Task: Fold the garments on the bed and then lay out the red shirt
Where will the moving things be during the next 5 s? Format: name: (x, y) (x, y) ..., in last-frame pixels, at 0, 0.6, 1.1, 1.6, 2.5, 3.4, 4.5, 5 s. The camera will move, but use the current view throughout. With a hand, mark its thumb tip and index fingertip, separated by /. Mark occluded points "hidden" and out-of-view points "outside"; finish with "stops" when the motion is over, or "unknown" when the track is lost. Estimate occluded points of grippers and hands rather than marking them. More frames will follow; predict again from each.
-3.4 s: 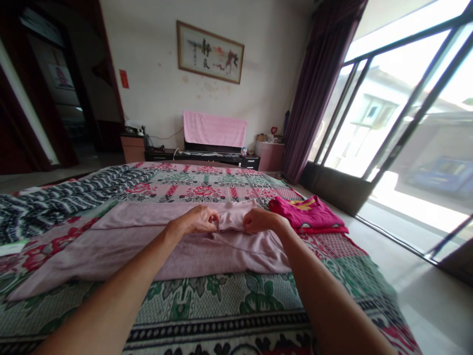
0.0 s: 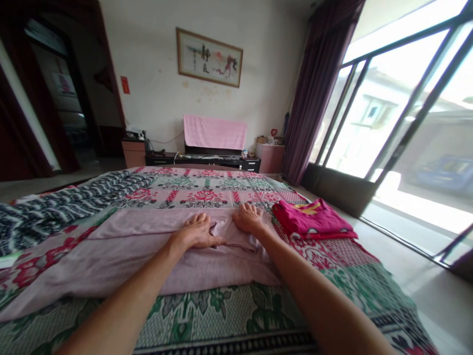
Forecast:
light pink garment: (163, 248) (169, 249) (171, 250) (171, 250) (180, 251) stops
left hand: (221, 241)/(213, 220) (228, 242)/(240, 230) (230, 242)/(236, 248) (230, 243)/(237, 248) (183, 243)/(187, 240) (201, 233)/(207, 228) (207, 227)/(213, 227) (206, 227)/(211, 227)
right hand: (234, 214)/(238, 209) (263, 210)/(261, 211) unknown

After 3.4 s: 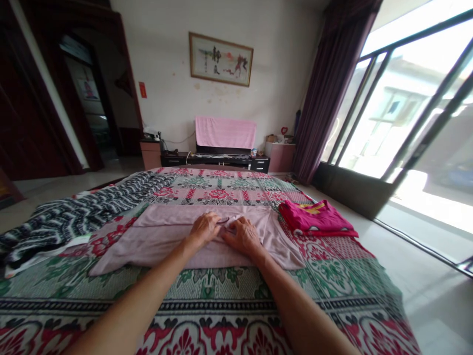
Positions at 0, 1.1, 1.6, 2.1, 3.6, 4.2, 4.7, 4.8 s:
left hand: (218, 227)/(222, 223) (222, 222)/(227, 223) (221, 222)/(225, 223) (222, 224)/(225, 223) (227, 218)/(228, 220) (224, 220)/(231, 221) (228, 220)/(229, 221) (229, 223)/(229, 223)
right hand: (226, 234)/(230, 229) (231, 232)/(228, 222) (237, 221)/(232, 221) (235, 225)/(233, 229) (240, 212)/(237, 217) (239, 224)/(237, 230) (242, 221)/(237, 224) (241, 223)/(238, 228)

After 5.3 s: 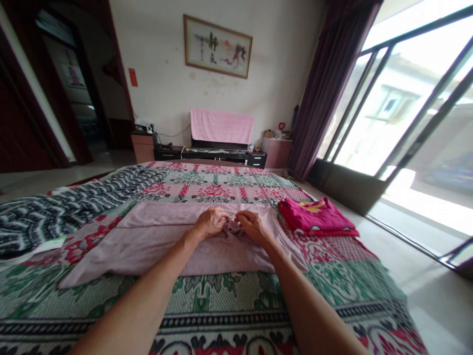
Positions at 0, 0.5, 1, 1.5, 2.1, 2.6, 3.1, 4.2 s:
light pink garment: (189, 239) (187, 238) (185, 238) (185, 239) (189, 238) (198, 242) (205, 239) (208, 236)
left hand: (224, 221)/(230, 222) (229, 224)/(235, 221) (224, 226)/(231, 222) (224, 226)/(229, 223) (226, 216)/(230, 213) (224, 222)/(227, 219) (116, 232)/(123, 229) (111, 231)/(117, 229)
right hand: (241, 217)/(234, 222) (241, 228)/(236, 228) (239, 228)/(236, 232) (242, 231)/(236, 228) (246, 224)/(239, 220) (249, 226)/(243, 219) (249, 224)/(243, 219) (205, 235)/(205, 239)

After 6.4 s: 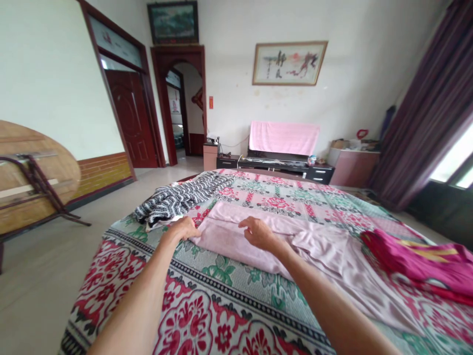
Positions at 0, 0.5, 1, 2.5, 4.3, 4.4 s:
light pink garment: (288, 248) (278, 242) (282, 240) (301, 251) (269, 243) (266, 243)
left hand: (198, 236)/(192, 239) (198, 236)/(192, 237) (198, 233)/(195, 234) (258, 249)/(259, 251) (212, 226)/(209, 224) (221, 223)/(218, 222)
right hand: (249, 232)/(239, 227) (223, 205)/(220, 201) (224, 200)/(221, 200) (264, 207)/(262, 198) (228, 197)/(231, 200) unknown

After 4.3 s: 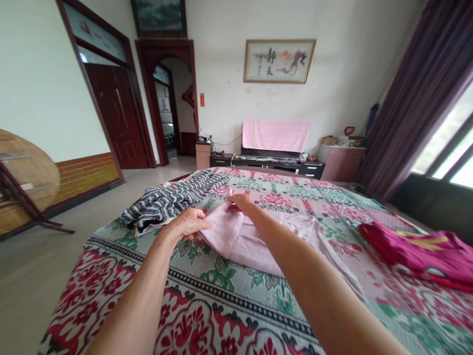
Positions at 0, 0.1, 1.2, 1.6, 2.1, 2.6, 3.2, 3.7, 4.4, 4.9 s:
light pink garment: (270, 242) (268, 243) (287, 244) (280, 245) (284, 245) (285, 246) (289, 247) stops
left hand: (209, 227)/(206, 226) (219, 223)/(216, 222) (273, 251)/(271, 248) (250, 232)/(251, 230) (251, 244)/(252, 234) (252, 247)/(253, 233) (240, 257)/(238, 250) (237, 257)/(237, 256) (235, 258)/(239, 257) (234, 264)/(238, 263)

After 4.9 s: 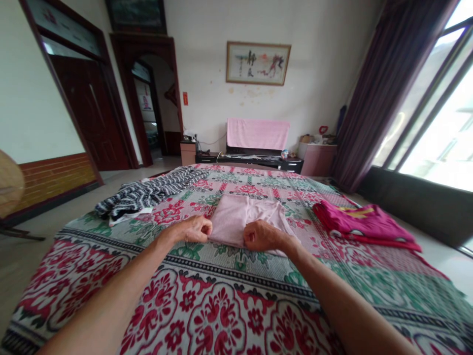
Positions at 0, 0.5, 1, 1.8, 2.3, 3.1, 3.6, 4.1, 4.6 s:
left hand: (203, 240)/(207, 239) (219, 234)/(220, 235) (225, 229)/(229, 232) (232, 230)/(235, 234) (235, 235)/(237, 239) (227, 218)/(226, 224) (203, 205)/(199, 213) (158, 192)/(160, 192) (211, 209)/(210, 204)
right hand: (252, 241)/(250, 245) (241, 242)/(240, 230) (242, 244)/(239, 227) (242, 245)/(238, 225) (242, 244)/(238, 225) (242, 245)/(238, 226) (243, 240)/(240, 223) (262, 215)/(258, 210) (286, 213)/(286, 209)

